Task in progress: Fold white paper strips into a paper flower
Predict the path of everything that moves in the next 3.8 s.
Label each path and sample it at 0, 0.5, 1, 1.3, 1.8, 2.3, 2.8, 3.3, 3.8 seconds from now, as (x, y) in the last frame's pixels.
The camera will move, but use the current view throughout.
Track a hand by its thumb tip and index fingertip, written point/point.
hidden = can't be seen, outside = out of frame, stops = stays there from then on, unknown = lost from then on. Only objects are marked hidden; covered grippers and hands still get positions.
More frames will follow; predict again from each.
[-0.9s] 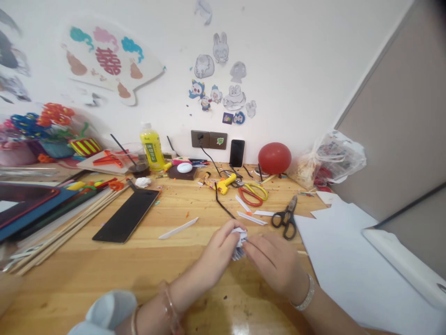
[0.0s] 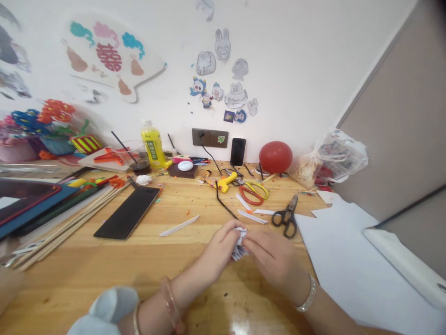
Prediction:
right hand: (248, 245)/(241, 244) (244, 241)/(246, 254) (248, 250)/(241, 249) (248, 248)/(243, 248) (250, 247)/(245, 248) (246, 242)/(244, 250) (245, 244)/(248, 256) (248, 244)/(243, 249) (250, 243)/(245, 245)

